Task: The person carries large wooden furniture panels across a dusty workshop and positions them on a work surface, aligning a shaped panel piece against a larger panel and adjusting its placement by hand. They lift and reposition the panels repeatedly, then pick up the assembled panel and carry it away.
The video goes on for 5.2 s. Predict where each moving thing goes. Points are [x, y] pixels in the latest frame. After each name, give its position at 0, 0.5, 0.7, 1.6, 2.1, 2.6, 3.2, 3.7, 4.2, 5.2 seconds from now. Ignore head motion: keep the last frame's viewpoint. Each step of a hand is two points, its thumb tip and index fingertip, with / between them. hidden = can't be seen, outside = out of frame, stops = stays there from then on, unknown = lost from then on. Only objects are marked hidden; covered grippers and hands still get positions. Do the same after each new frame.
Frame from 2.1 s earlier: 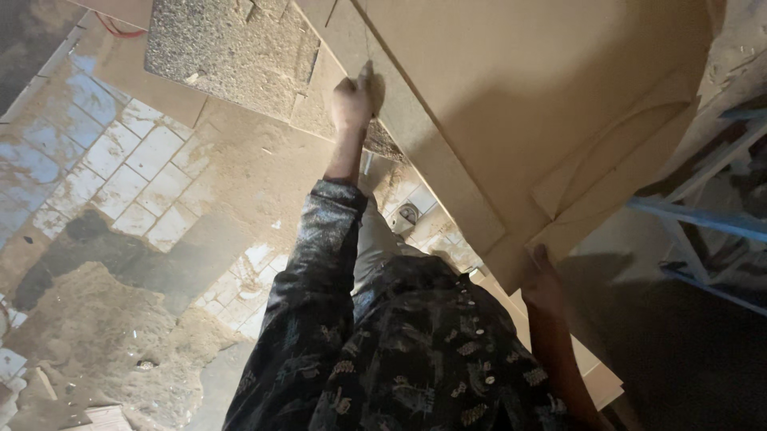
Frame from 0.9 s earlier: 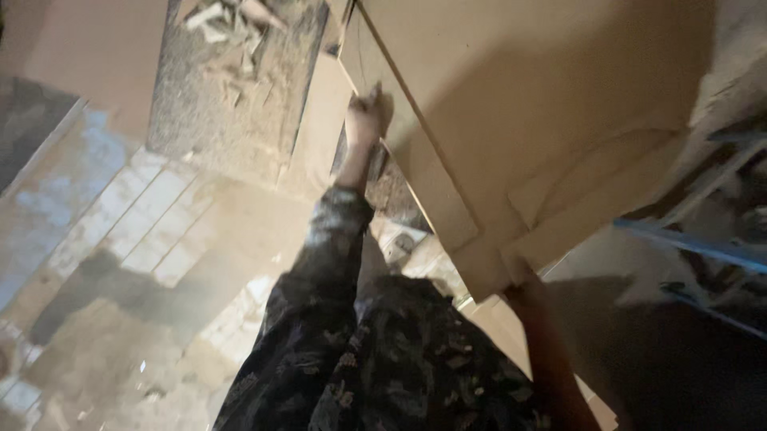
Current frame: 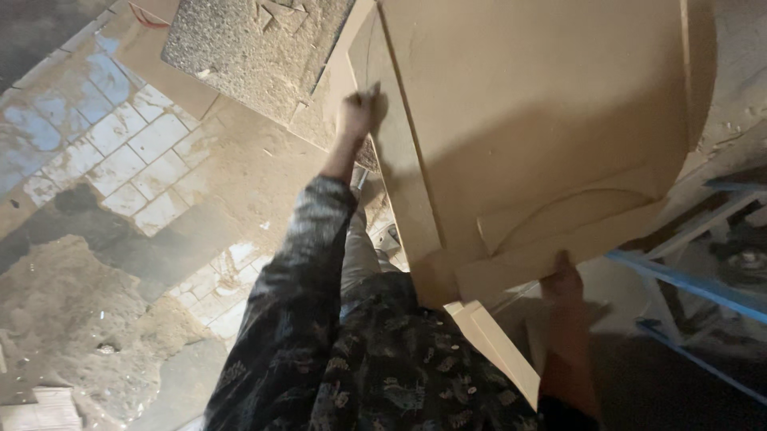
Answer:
large rounded MDF panel with attached strips: [533, 102] [535, 86] [536, 82] [560, 43] [544, 81] [543, 87] [555, 76] [553, 76] [538, 100] [535, 92]
left hand: [383, 77]/[381, 96] [383, 82]/[381, 95] [384, 91]/[382, 103] [412, 29]/[405, 47] [395, 72]/[388, 87] [387, 86]/[379, 106] [389, 109]/[383, 121] [394, 89]/[384, 98] [368, 112]/[362, 123] [350, 100]/[345, 111]
right hand: [568, 246]/[554, 239] [554, 246]/[545, 243] [553, 243]/[539, 236] [565, 213]/[552, 210] [550, 257]/[538, 252] [522, 268]/[525, 254] [524, 237]/[520, 236] [521, 227]/[520, 221] [493, 251]/[491, 245] [548, 265]/[535, 254]

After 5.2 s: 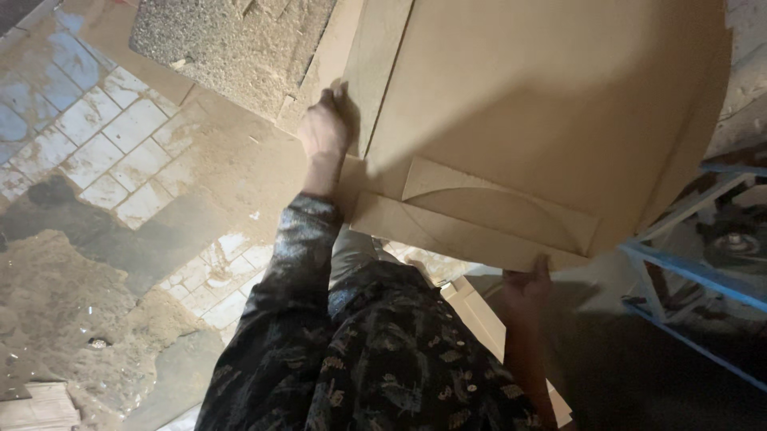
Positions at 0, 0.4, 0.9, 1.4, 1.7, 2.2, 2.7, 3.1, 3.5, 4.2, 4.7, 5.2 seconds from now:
large rounded MDF panel with attached strips: [539, 78] [539, 77] [537, 71] [541, 71] [546, 70] [573, 28] outside [569, 72] [545, 85] [537, 82] [541, 78] [536, 85]
left hand: [342, 87]/[336, 99] [337, 68]/[332, 84] [348, 57]/[331, 62] [395, 197]/[411, 176] [389, 178]/[406, 159] [397, 133]/[423, 97] [444, 22]/outside [394, 177]/[419, 146] [382, 200]/[393, 174] [388, 174]/[392, 178] [387, 165]/[392, 167] [379, 173]/[383, 176]
right hand: [547, 257]/[534, 245] [530, 256]/[516, 262] [513, 251]/[504, 241] [500, 247]/[493, 240] [494, 241]/[485, 232] [507, 196]/[503, 188] [563, 105]/[559, 98] [617, 232]/[603, 216] [598, 223]/[588, 221] [613, 221]/[608, 208] [633, 226]/[613, 209] [623, 241]/[603, 225]

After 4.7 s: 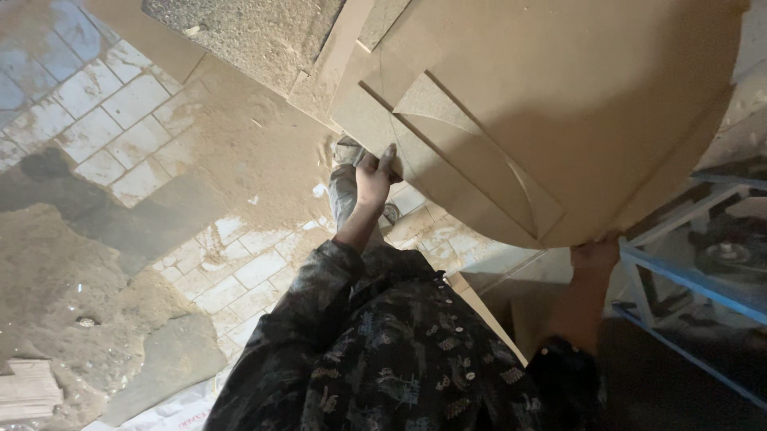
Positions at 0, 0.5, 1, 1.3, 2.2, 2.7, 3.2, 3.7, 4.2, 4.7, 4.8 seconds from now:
large rounded MDF panel with attached strips: [545, 72] [539, 79] [539, 75] [536, 77] [538, 68] [536, 80] [558, 48] [580, 30] outside [556, 63] [552, 63]
left hand: [391, 149]/[395, 152] [383, 157]/[386, 160] [380, 140]/[384, 148] [377, 139]/[381, 151] [387, 135]/[385, 148] [380, 118]/[375, 137] [393, 63]/[386, 83] [424, 1]/[409, 16] outside [392, 85]/[382, 111] [391, 85]/[381, 112]
right hand: [625, 222]/[606, 205] [614, 236]/[596, 221] [603, 231]/[586, 214] [600, 240]/[583, 224] [576, 235]/[562, 234] [563, 242]/[549, 228] [561, 219]/[549, 212] [580, 194]/[567, 185] [599, 147]/[584, 159] [596, 222]/[585, 210] [593, 219]/[581, 206]

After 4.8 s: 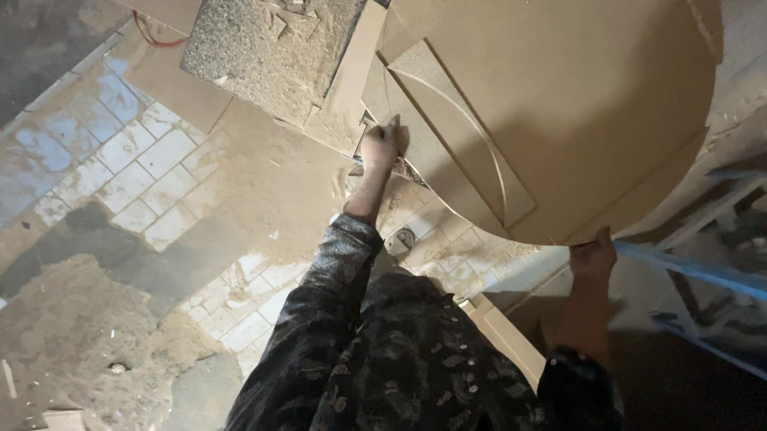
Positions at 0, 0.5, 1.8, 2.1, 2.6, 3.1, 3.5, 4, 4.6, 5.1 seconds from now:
large rounded MDF panel with attached strips: [545, 78] [538, 75] [537, 81] [539, 76] [538, 73] [541, 68] [550, 54] [571, 18] [549, 86] [547, 88]
left hand: [398, 113]/[391, 139] [393, 103]/[386, 125] [383, 75]/[383, 98] [386, 68]/[386, 89] [409, 124]/[400, 143] [411, 112]/[406, 129] [416, 91]/[416, 102] [440, 27]/[426, 47] [400, 99]/[395, 105] [395, 88]/[393, 98]
right hand: [610, 221]/[596, 209] [596, 228]/[582, 215] [571, 248]/[561, 239] [556, 241]/[546, 232] [542, 248]/[532, 239] [540, 243]/[528, 238] [546, 229]/[536, 223] [557, 178]/[547, 175] [585, 233]/[576, 227] [568, 244]/[559, 234]

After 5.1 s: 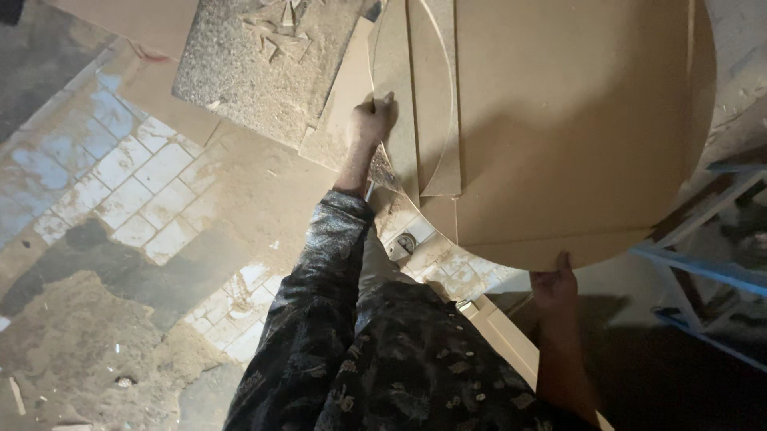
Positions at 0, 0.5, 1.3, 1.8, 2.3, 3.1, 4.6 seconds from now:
large rounded MDF panel with attached strips: [542, 98] [541, 95] [556, 74] [541, 100] [540, 97] [544, 88] [510, 148]
left hand: [389, 102]/[388, 112] [401, 146]/[391, 163] [413, 92]/[399, 107] [396, 114]/[387, 131] [388, 113]/[386, 118] [393, 77]/[384, 98] [399, 121]/[398, 122]
right hand: [568, 251]/[559, 241] [553, 252]/[538, 245] [555, 222]/[547, 215] [533, 251]/[522, 243] [520, 248]/[508, 241] [496, 234]/[481, 227] [449, 280]/[467, 274]

